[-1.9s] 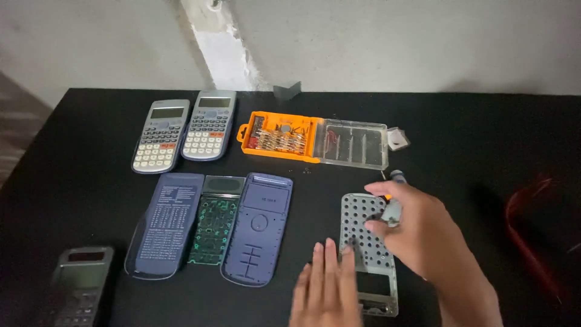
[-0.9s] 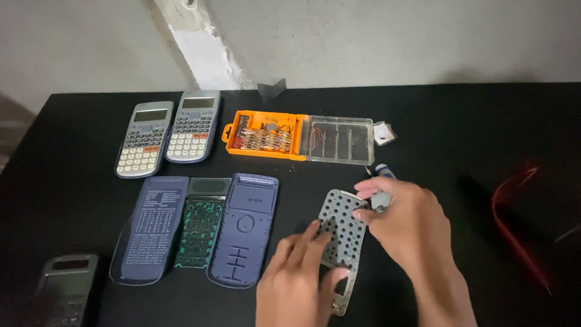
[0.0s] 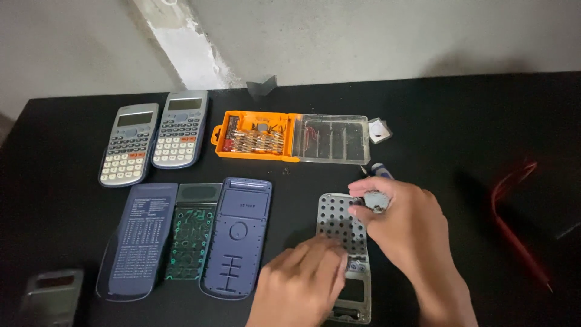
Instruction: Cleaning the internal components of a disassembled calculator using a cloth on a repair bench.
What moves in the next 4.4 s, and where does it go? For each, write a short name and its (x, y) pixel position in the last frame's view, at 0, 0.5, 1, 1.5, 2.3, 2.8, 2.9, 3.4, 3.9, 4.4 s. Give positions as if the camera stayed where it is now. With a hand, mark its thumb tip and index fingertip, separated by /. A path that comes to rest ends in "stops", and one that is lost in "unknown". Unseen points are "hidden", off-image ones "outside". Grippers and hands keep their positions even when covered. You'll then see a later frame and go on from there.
gray cleaning cloth: (376, 201) (380, 204) (343, 234) (289, 190) (268, 216) (258, 210) (273, 213) (257, 218) (254, 230) (264, 234)
gray dotted rubber keypad membrane: (342, 225) (333, 191) (293, 204) (277, 213) (245, 213) (269, 207) (257, 205) (259, 192) (254, 194) (275, 194)
left hand: (343, 256)/(338, 260) (316, 196)/(318, 188) (276, 185)/(290, 151) (246, 193)/(297, 164) (190, 191)/(211, 146) (237, 181)/(280, 153) (216, 181)/(257, 149) (216, 185)/(252, 148) (206, 182)/(247, 147) (227, 184)/(279, 148)
right hand: (354, 211)/(351, 190) (350, 190)/(344, 185) (308, 206)/(308, 209) (277, 201)/(266, 158) (306, 233)/(255, 208) (280, 226)/(247, 193) (304, 230)/(263, 204) (266, 224)/(245, 212) (251, 238)/(238, 226) (265, 242)/(247, 222)

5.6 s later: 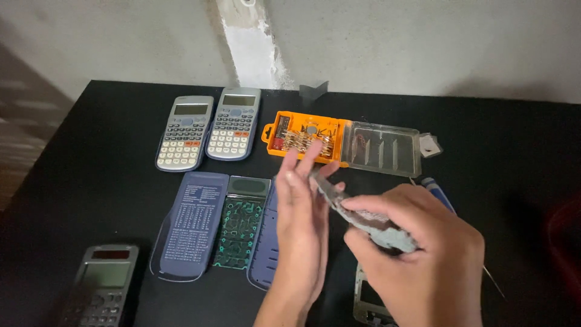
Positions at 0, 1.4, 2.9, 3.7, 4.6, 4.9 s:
gray cleaning cloth: (377, 228) (361, 292) (338, 242) (332, 282) (415, 242) (406, 236)
gray dotted rubber keypad membrane: (327, 191) (318, 222) (329, 229) (317, 225) (315, 243) (312, 241)
left hand: (289, 176)/(297, 146) (258, 170)/(317, 133) (279, 176)/(359, 147) (264, 167)/(330, 139) (253, 170)/(332, 137) (253, 168)/(330, 130)
right hand: (357, 225)/(345, 202) (351, 319)/(328, 267) (324, 232)/(316, 212) (330, 305)/(311, 271) (384, 230)/(360, 195) (362, 220)/(399, 178)

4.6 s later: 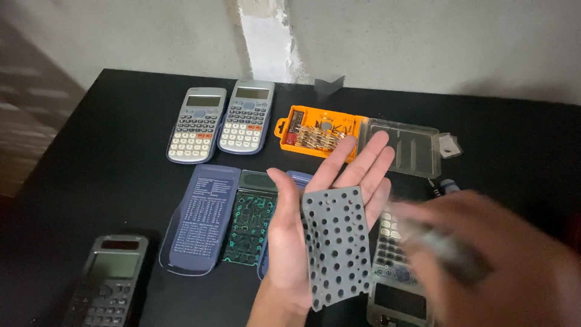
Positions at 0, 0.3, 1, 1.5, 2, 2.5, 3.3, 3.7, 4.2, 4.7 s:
gray cleaning cloth: (443, 250) (430, 243) (445, 257) (457, 259) (435, 286) (440, 291) (450, 278) (465, 275) (465, 270) (481, 270)
gray dotted rubber keypad membrane: (336, 247) (333, 244) (369, 217) (382, 219) (378, 222) (379, 222) (394, 219) (388, 238) (382, 240) (326, 188)
left hand: (272, 167)/(357, 135) (273, 165)/(355, 127) (323, 170)/(375, 149) (361, 196)/(349, 140) (357, 192)/(348, 142) (354, 190)/(345, 142) (377, 209)/(368, 149) (399, 241)/(373, 153) (405, 250)/(376, 153) (325, 176)/(283, 125)
right hand: (408, 235)/(383, 197) (383, 224)/(423, 180) (357, 268)/(370, 281) (378, 264)/(385, 274) (409, 273)/(402, 272) (411, 270)/(409, 279) (416, 263)/(418, 277) (420, 261)/(421, 266) (426, 250)/(424, 250) (422, 234)/(417, 236)

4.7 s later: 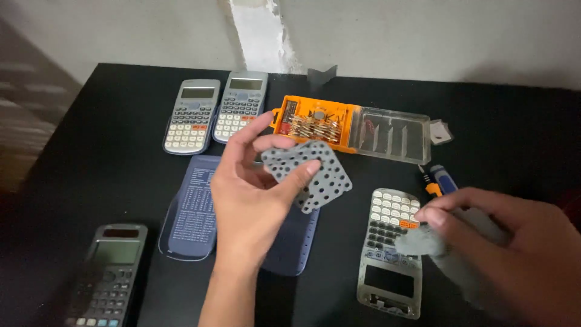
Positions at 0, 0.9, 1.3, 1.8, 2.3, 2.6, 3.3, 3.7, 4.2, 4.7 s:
gray cleaning cloth: (461, 250) (501, 245) (496, 242) (472, 238) (462, 215) (427, 202) (410, 209) (407, 228) (411, 203) (402, 229)
gray dotted rubber keypad membrane: (313, 174) (354, 232) (349, 215) (348, 217) (348, 201) (348, 189) stops
left hand: (312, 163)/(271, 115) (340, 224)/(360, 187) (341, 207)/(346, 173) (344, 208)/(336, 176) (381, 209)/(384, 181) (408, 233)/(386, 197) (430, 264)/(393, 183) (414, 259)/(388, 186) (429, 260)/(397, 184) (419, 259)/(389, 186)
right hand: (406, 217)/(402, 220) (476, 193)/(464, 186) (466, 204)/(466, 199) (444, 235)/(446, 216) (444, 214)/(455, 189) (416, 205)/(426, 181) (392, 214)/(393, 197) (386, 254)/(387, 208) (400, 210)/(403, 192) (393, 248)/(397, 257)

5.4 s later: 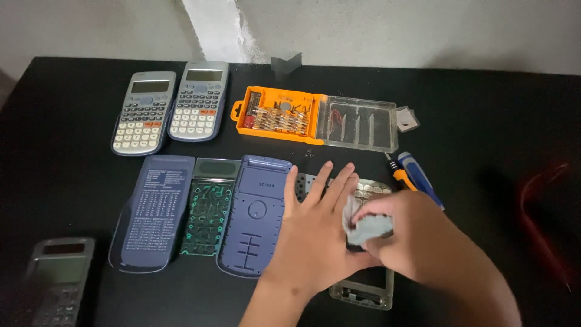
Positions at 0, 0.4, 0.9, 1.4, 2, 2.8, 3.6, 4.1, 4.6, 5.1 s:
gray cleaning cloth: (367, 227) (367, 202) (367, 220) (367, 219) (367, 216) (443, 245) (485, 290) (378, 275) (416, 266) (390, 280)
silver calculator front shell: (366, 248) (364, 246) (367, 246) (368, 243) (367, 242) (380, 243) (410, 310) (404, 322) (387, 308) (395, 307)
left hand: (389, 255)/(356, 179) (396, 259)/(357, 185) (395, 254)/(355, 177) (389, 251)/(355, 176) (395, 248)/(355, 174) (386, 258)/(373, 182) outside/(358, 290) outside/(365, 289) outside/(354, 275) outside/(356, 277)
right hand: (371, 247)/(353, 235) (369, 204)/(355, 193) (370, 223)/(359, 211) (378, 222)/(356, 203) (385, 216)/(353, 196) (413, 226)/(421, 222) (491, 281)/(481, 245) (387, 308)/(381, 278) (413, 294)/(412, 271) (403, 318)/(384, 287)

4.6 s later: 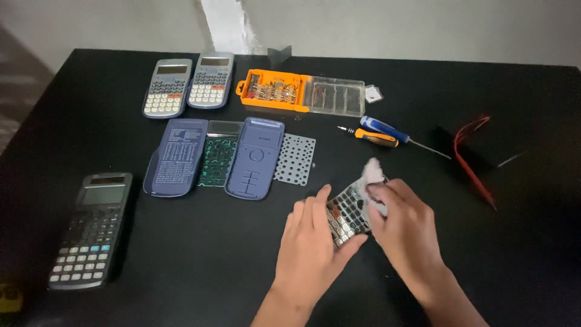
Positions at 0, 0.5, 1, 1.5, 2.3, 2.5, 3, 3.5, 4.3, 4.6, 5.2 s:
gray cleaning cloth: (374, 184) (356, 197) (345, 197) (341, 210) (437, 223) (433, 201) (417, 161) (404, 148) (397, 140) (399, 139) (422, 150)
silver calculator front shell: (352, 212) (357, 208) (358, 206) (358, 206) (366, 202) (367, 189) (357, 174) (350, 167) (350, 168) (349, 166) (358, 170)
left hand: (363, 237)/(329, 189) (364, 236)/(330, 189) (365, 231)/(327, 186) (358, 231)/(329, 187) (376, 226)/(324, 177) (374, 205)/(322, 166) (332, 163)/(325, 163) (329, 178)/(323, 172) (327, 171)/(322, 168) (325, 171)/(322, 166) (306, 161)/(322, 158)
right hand: (373, 206)/(371, 187) (367, 226)/(351, 201) (362, 230)/(339, 211) (361, 236)/(338, 218) (413, 180)/(423, 188) (403, 169)/(436, 156) (380, 135)/(403, 144) (368, 125)/(391, 135) (356, 145)/(386, 123) (358, 137)/(393, 117) (392, 129)/(393, 136)

